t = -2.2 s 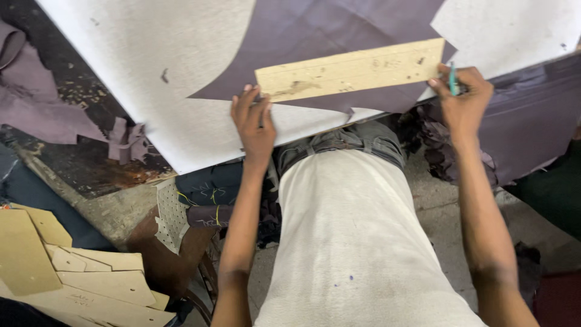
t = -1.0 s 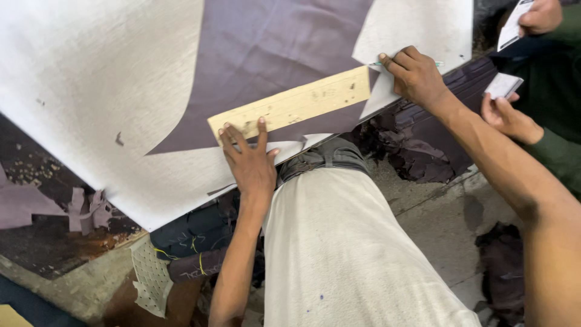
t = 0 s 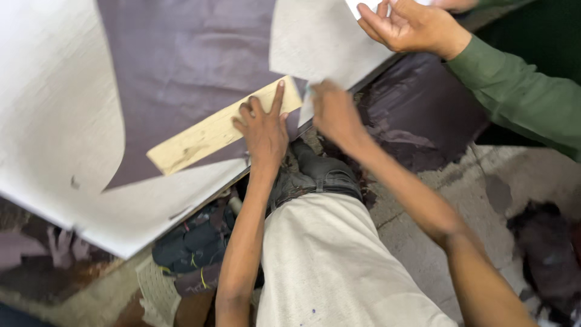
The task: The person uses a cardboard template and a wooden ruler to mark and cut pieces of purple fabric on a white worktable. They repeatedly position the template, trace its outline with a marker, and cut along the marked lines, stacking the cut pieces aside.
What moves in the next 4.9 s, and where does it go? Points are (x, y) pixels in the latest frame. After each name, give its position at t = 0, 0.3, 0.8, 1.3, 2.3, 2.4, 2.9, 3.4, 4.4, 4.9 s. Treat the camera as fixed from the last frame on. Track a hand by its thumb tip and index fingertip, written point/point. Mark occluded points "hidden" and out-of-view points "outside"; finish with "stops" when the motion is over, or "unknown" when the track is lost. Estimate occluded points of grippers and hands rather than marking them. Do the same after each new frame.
long tan cardboard template: (224, 126) (224, 126) (224, 126) (224, 126) (224, 126) (224, 126) (224, 126) (239, 203) (223, 198) (236, 150)
teal cutting knife: (310, 88) (331, 140) (171, 168) hidden hidden hidden (338, 86) (307, 86) (304, 50) (323, 23)
purple fabric strip: hidden hidden hidden hidden hidden hidden hidden hidden (258, 89) outside
left hand: (284, 115)/(281, 86) (209, 146)/(178, 141) (195, 127)/(178, 127) (213, 128)/(201, 125) (213, 119)/(204, 118) (205, 123)/(195, 122) (227, 148)/(191, 125) (219, 219)/(216, 216) (201, 200)/(202, 198) (214, 157)/(219, 162)
right hand: (317, 97)/(312, 88) (347, 147)/(342, 141) (168, 169)/(162, 156) (178, 161)/(173, 151) (205, 164)/(205, 155) (272, 143)/(243, 134) (340, 86)/(328, 77) (291, 97)/(301, 93) (284, 54)/(290, 52) (318, 35)/(313, 36)

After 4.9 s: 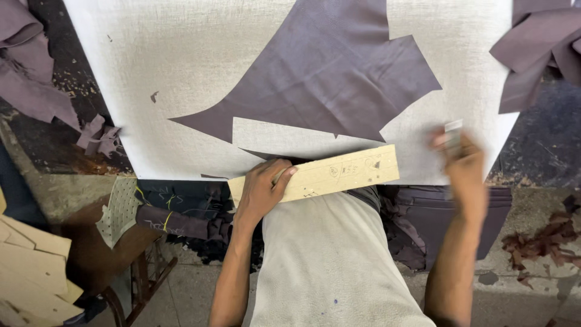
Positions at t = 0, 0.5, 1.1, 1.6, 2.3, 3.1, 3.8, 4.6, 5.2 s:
long tan cardboard template: (316, 177) (352, 158) (397, 132) (342, 95) (297, 101) (298, 99) (308, 97) (296, 99) (296, 99)
teal cutting knife: (452, 136) (430, 171) (482, 177) (425, 115) (386, 111) (393, 122) (408, 131) (297, 84) hidden
large purple fabric sheet: (331, 73) (331, 73) (313, 66) (303, 57) stops
left hand: (293, 168)/(291, 171) (289, 148)/(287, 145) (224, 100)/(218, 102) (203, 98)/(197, 95) (226, 115)/(224, 102) (227, 113)/(222, 102) (233, 113)/(231, 98) (287, 135)/(277, 102) (292, 137)/(288, 107)
right hand: (441, 141)/(435, 137) (418, 152)/(415, 152) (477, 156)/(474, 155) (409, 100)/(409, 104) (370, 109)/(372, 108) (373, 122)/(380, 112) (388, 122)/(394, 112) (297, 88)/(299, 71) (281, 96)/(262, 75)

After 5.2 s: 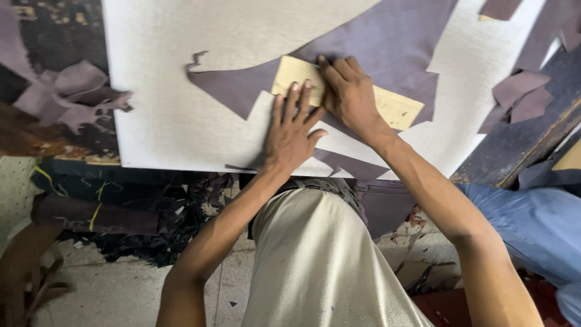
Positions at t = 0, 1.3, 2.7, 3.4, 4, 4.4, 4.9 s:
teal cutting knife: hidden (420, 130) (287, 95) hidden hidden (426, 142) (382, 162)
jagged purple fabric offcut: hidden hidden hidden hidden hidden (345, 128) (333, 123)
left hand: (329, 132)/(329, 99) (379, 122)/(407, 100) (323, 84)/(320, 58) (331, 86)/(324, 73) (339, 83)/(332, 72) (317, 83)/(315, 68) (322, 78)/(300, 61)
right hand: (334, 88)/(323, 63) (415, 129)/(419, 120) (275, 87)/(280, 69) (272, 126)/(271, 102) (282, 121)/(276, 102) (406, 145)/(400, 124) (359, 160)/(366, 136)

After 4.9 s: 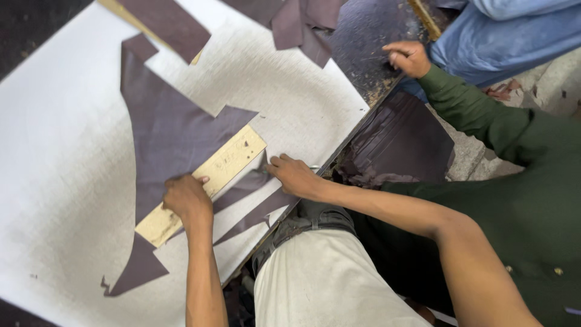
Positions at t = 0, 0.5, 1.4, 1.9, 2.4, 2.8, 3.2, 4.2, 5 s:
long tan cardboard template: (203, 184) (203, 184) (203, 184) (203, 184) (201, 182) (234, 205) (238, 200) stops
teal cutting knife: (295, 167) (382, 186) (300, 86) stops
purple fabric strip: (292, 20) (292, 20) (292, 20) (292, 20) (292, 20) (292, 20) (292, 20) (286, 149) (215, 172)
long tapered purple fabric offcut: (257, 214) (357, 212) hidden hidden hidden hidden hidden hidden hidden
jagged purple fabric offcut: (243, 186) (347, 173) hidden hidden hidden hidden hidden hidden hidden
left hand: (204, 178)/(182, 189) (207, 179)/(185, 185) (227, 180)/(206, 162) (228, 181)/(208, 164) (229, 176)/(207, 160) (239, 199)/(227, 188) (159, 214)/(137, 219) (261, 197)/(259, 190) (154, 223)/(146, 219)
right hand: (287, 183)/(268, 167) (357, 194)/(354, 189) (287, 85)/(283, 73) (312, 124)/(300, 120) (327, 33)/(328, 25) (251, 124)/(259, 114) (276, 82)/(275, 76) (310, 86)/(308, 83) (319, 53)/(325, 46)

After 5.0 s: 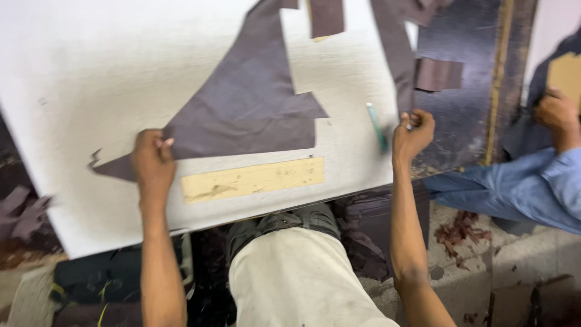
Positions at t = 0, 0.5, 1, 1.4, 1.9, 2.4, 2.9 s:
purple fabric strip: (243, 138) (225, 139) (225, 139) hidden hidden hidden hidden
purple fabric strip: (397, 50) (395, 46) (252, 116) (213, 136) (213, 136) (213, 136) hidden
small folded purple fabric piece: (439, 74) (439, 74) (439, 74) (438, 72) (411, 66) (233, 173) hidden
left hand: (163, 143)/(160, 134) (309, 154)/(309, 144) (205, 98)/(165, 92) (183, 170)/(167, 153) (254, 222)/(242, 212) outside outside
right hand: (402, 113)/(411, 111) (411, 104)/(415, 97) (321, 143)/(319, 130) (388, 87)/(398, 71) (424, 72)/(421, 67) (239, 175)/(235, 163) (185, 304)/(176, 298)

